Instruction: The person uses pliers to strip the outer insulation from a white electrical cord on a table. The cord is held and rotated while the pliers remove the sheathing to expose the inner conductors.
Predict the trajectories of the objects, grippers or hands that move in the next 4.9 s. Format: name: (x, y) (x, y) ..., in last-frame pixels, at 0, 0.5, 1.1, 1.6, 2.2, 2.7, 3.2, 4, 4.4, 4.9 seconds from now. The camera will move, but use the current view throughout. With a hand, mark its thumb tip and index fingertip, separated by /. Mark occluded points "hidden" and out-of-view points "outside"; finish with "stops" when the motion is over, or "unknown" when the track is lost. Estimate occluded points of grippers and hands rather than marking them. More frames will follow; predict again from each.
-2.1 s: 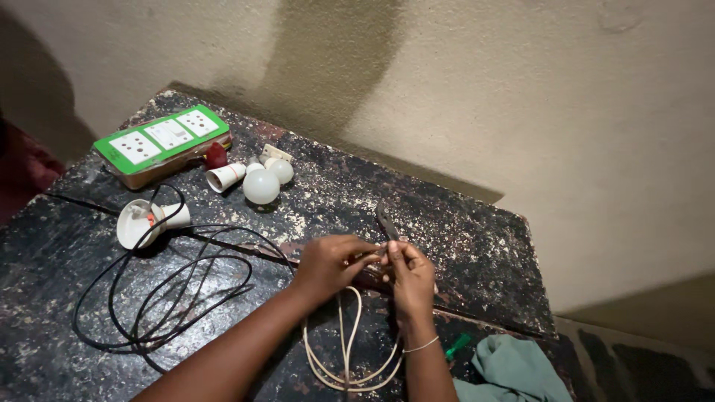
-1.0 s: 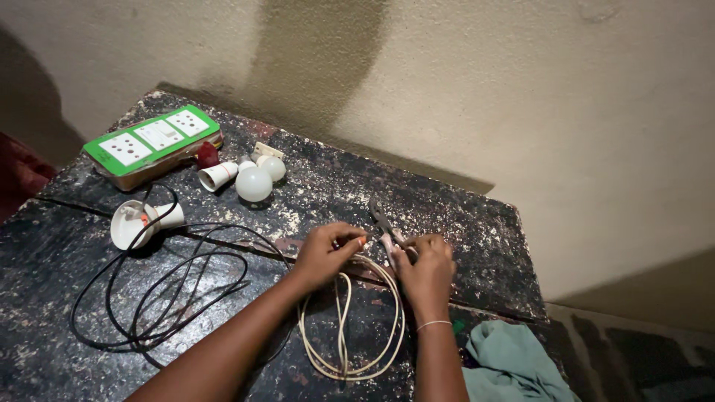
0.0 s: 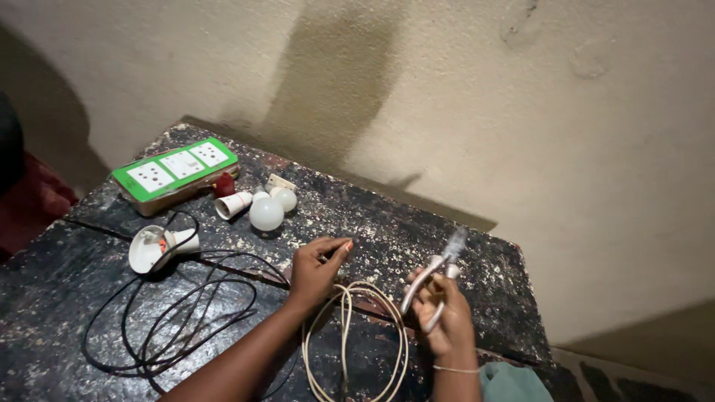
pliers with pale pink handles: (439, 271) (419, 272) (375, 281) (375, 283) (373, 281) (391, 274) (406, 268) (377, 280) stops
coiled white electrical cord: (354, 338) (354, 331) (342, 335) (344, 337) (347, 339) (365, 357) (351, 336) (351, 342) stops
left hand: (349, 247)/(351, 241) (341, 242)/(341, 237) (340, 244)/(341, 237) (342, 246)/(344, 238) (344, 248)/(344, 242) (371, 291)/(375, 282) (330, 245)/(333, 234) (341, 251)/(347, 237) (343, 255)/(351, 243) (348, 257)/(350, 249)
right hand: (437, 278)/(430, 270) (397, 314)/(397, 278) (390, 330)/(371, 298) (390, 329)/(371, 302) (388, 317)/(372, 289) (390, 304)/(380, 286) (406, 309)/(401, 289) (385, 313)/(378, 293) (393, 314)/(376, 288) (379, 316)/(375, 288)

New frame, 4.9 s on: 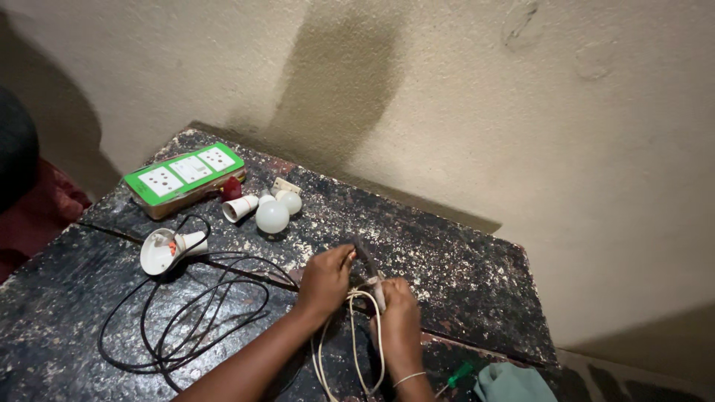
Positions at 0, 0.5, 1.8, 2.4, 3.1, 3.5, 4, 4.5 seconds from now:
pliers with pale pink handles: (374, 279) (372, 283) (383, 282) (417, 279) (409, 276) (399, 273) (390, 274) (375, 278)
coiled white electrical cord: (351, 341) (357, 344) (366, 356) (363, 337) (355, 342) stops
left hand: (351, 257)/(352, 248) (349, 263)/(352, 252) (364, 271)/(363, 261) (329, 243)/(333, 242) (348, 251)/(356, 247) (337, 243)/(342, 232) stops
right hand: (382, 314)/(378, 287) (383, 320)/(370, 308) (386, 302)/(382, 300) (415, 301)/(407, 301) (406, 322)/(403, 295) (396, 327)/(394, 275) (391, 328)/(382, 286) (391, 329)/(373, 282)

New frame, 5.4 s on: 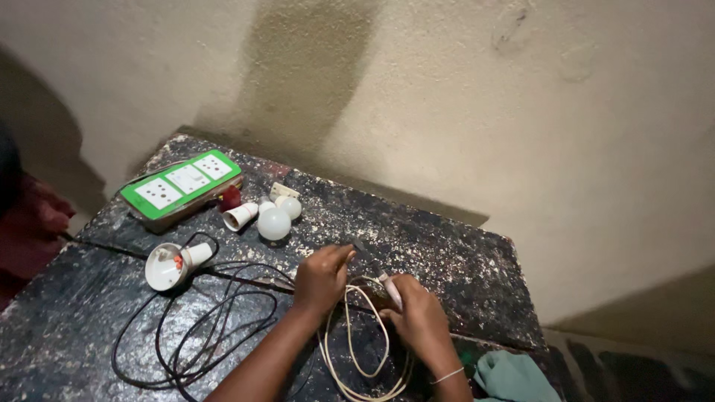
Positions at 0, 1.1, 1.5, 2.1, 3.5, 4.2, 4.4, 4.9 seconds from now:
pliers with pale pink handles: (384, 279) (405, 266) (402, 258) (420, 255) (423, 291) (425, 278) (436, 286) (433, 314)
left hand: (349, 254)/(353, 248) (365, 266)/(365, 263) (371, 269)/(372, 268) (379, 277)/(381, 274) (370, 273)/(372, 271) (374, 281)/(377, 276) (373, 286)/(384, 279) (380, 291)/(386, 283)
right hand: (381, 315)/(391, 281) (420, 268)/(423, 247) (416, 256)/(415, 231) (428, 243)/(420, 214) (431, 304)/(428, 279) (443, 284)/(433, 245) (446, 316)/(465, 297) (438, 354)/(430, 320)

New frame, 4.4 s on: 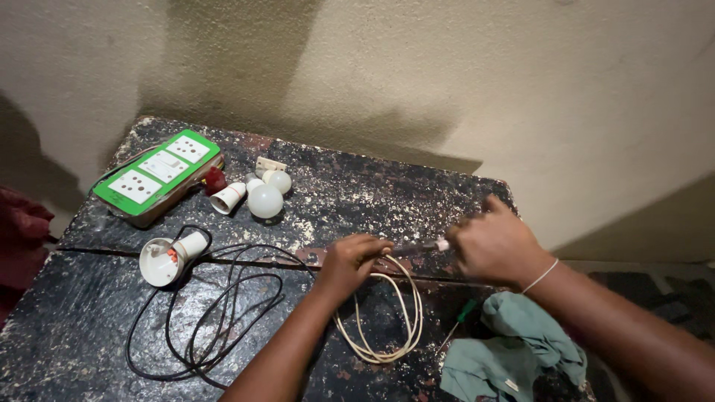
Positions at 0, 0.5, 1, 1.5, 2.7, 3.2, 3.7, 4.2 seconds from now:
pliers with pale pink handles: (442, 243) (442, 271) (432, 266) (433, 274) (438, 278) (433, 280) (435, 281) (436, 266)
right hand: (456, 271)/(471, 250) (453, 308)/(440, 277) (437, 267)/(430, 282) (434, 305)/(431, 261) (447, 307)/(433, 288) (447, 289)/(424, 291) (430, 312)/(423, 265) (439, 281)/(442, 248)

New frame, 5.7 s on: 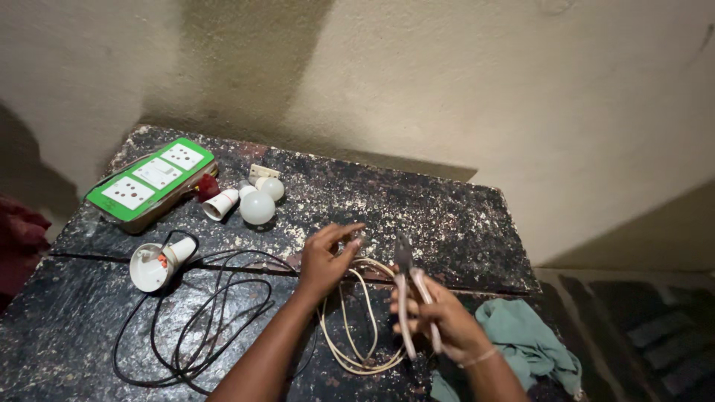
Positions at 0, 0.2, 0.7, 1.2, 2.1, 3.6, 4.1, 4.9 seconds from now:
pliers with pale pink handles: (410, 281) (411, 247) (415, 234) (416, 230) (390, 245) (376, 248) (377, 251) (400, 250)
left hand: (357, 242)/(361, 227) (355, 241)/(363, 223) (360, 241)/(367, 227) (348, 231)/(350, 226) (332, 223)/(333, 209) (341, 228)/(344, 214) (340, 230)/(344, 218) (349, 243)/(352, 234)
right hand: (416, 321)/(399, 274) (409, 271)/(405, 238) (414, 266)/(410, 245) (418, 269)/(412, 231) (400, 287)/(394, 259) (399, 285)/(382, 258) (368, 289)/(384, 267) (403, 288)/(406, 224)

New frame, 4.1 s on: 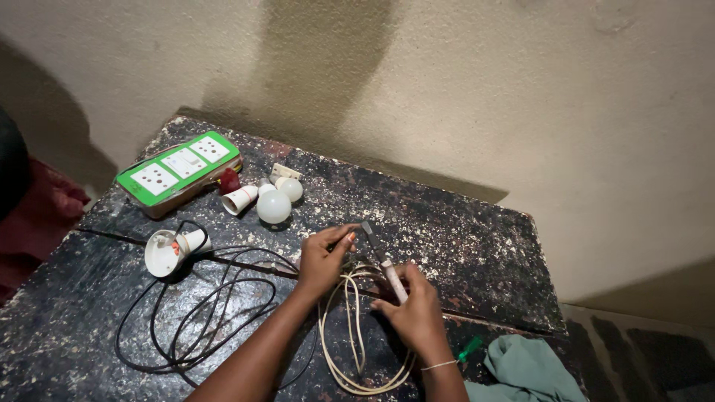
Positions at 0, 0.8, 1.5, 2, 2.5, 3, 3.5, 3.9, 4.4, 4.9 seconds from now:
pliers with pale pink handles: (387, 265) (411, 267) (429, 254) (422, 291) (421, 278) (416, 293) (416, 302) (416, 314) (403, 324) (390, 308)
coiled white electrical cord: (362, 328) (359, 329) (352, 328) (355, 331) (353, 330) (355, 330) (355, 329) (354, 332) (340, 331) (353, 335)
left hand: (352, 237)/(357, 225) (359, 252)/(364, 243) (367, 259)/(371, 253) (368, 259)/(375, 255) (360, 255)/(366, 246) (362, 256)/(369, 251) (364, 258)/(372, 255) (366, 256)/(374, 256) (373, 265)/(375, 257) (363, 251)/(365, 245)
right hand: (373, 303)/(392, 282) (409, 308)/(420, 240) (455, 258)/(446, 241) (419, 342)/(419, 270) (430, 292)/(433, 294) (426, 335)/(426, 284) (423, 301)/(406, 311) (413, 329)/(414, 317) (429, 325)/(376, 336) (399, 329)/(383, 297)

